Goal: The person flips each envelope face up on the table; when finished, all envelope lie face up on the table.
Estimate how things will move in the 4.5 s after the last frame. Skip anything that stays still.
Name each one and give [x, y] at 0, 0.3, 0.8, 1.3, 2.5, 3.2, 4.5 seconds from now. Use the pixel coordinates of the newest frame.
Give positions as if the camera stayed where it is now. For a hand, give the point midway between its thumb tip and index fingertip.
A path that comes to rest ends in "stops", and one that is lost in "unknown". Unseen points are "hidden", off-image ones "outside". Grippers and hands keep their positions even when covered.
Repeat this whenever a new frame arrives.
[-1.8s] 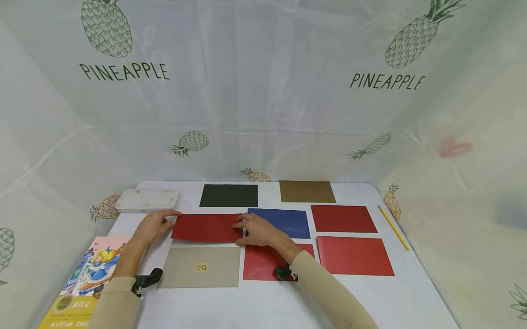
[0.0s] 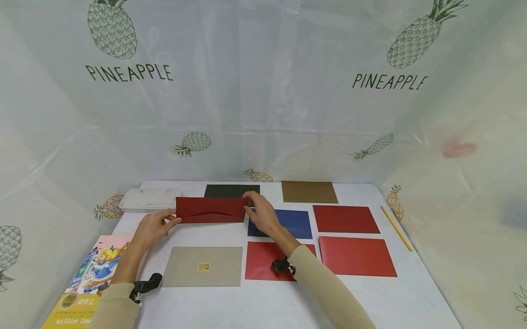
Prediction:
dark red envelope: [211, 210] [211, 209] [211, 209] [211, 218] [213, 223] stops
left hand: [177, 219] [176, 212] [177, 210] [180, 218] [183, 228] stops
right hand: [243, 204] [244, 203] [243, 202] [241, 211] [241, 220] stops

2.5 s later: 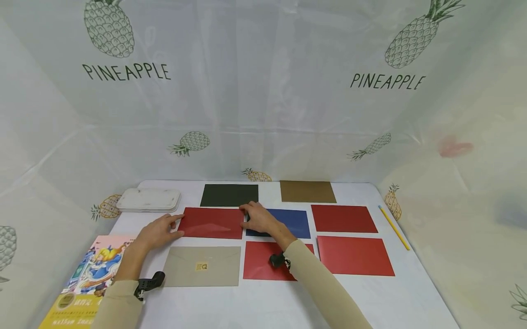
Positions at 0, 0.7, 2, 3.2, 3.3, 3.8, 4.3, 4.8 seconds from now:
left hand: [181, 228] [180, 229] [181, 226] [207, 197] [207, 197] [208, 198] [208, 194] [205, 191]
right hand: [240, 219] [240, 222] [240, 221] [255, 200] stops

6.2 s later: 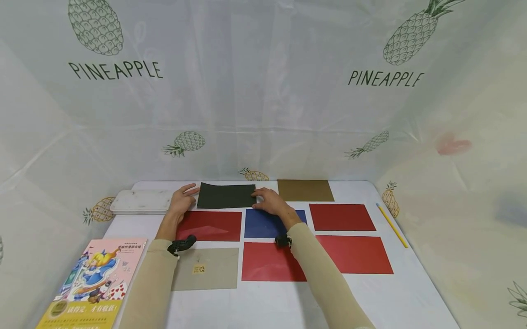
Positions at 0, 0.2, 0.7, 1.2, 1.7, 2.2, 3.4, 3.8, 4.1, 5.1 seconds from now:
left hand: [192, 193] [192, 193] [195, 194] [197, 192] [196, 189] [198, 190] [200, 198] [200, 199] [200, 198] [214, 189]
right hand: [252, 202] [252, 202] [252, 203] [255, 200] [259, 187] [259, 187] [253, 198] [254, 201] [253, 201] [262, 195]

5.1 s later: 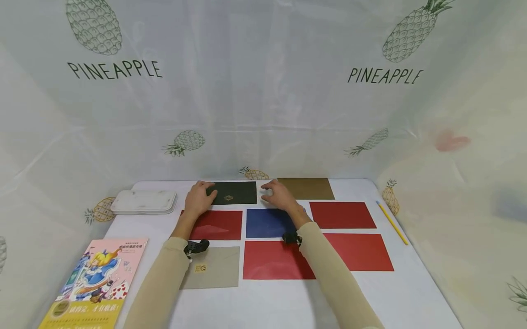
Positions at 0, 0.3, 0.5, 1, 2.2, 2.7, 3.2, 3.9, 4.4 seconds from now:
left hand: [214, 189] [240, 190] [254, 192] [276, 200] [284, 201] [282, 201] [283, 197] [289, 199] [290, 198]
right hand: [262, 194] [289, 191] [307, 191] [334, 192] [334, 194] [335, 193] [335, 195] stops

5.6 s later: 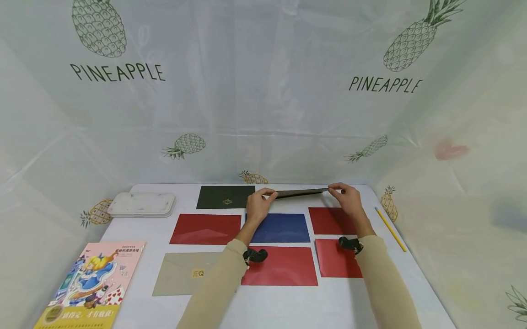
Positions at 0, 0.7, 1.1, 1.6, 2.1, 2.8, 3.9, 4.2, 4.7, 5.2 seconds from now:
gold envelope: [300, 193] [293, 192] [289, 194] [285, 193] stops
left hand: [278, 195] [266, 190] [263, 191] [261, 195] [261, 197] [261, 200] [267, 197] [289, 204] [311, 216] [314, 217]
right hand: [333, 189] [326, 187] [318, 193] [312, 193] [312, 196] [312, 201] [319, 199] [338, 206] [369, 229] [370, 233]

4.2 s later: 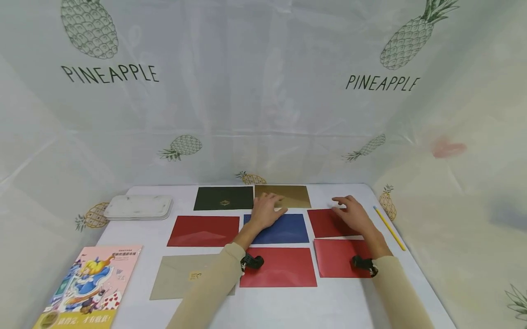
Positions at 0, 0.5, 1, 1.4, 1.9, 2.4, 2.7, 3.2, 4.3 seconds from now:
left hand: [287, 205] [310, 217] [313, 218] [313, 217] [313, 214] [315, 214] stops
right hand: [336, 206] [368, 229] [369, 233] [370, 234] [371, 234] [370, 234] [370, 236] [371, 236] [381, 214]

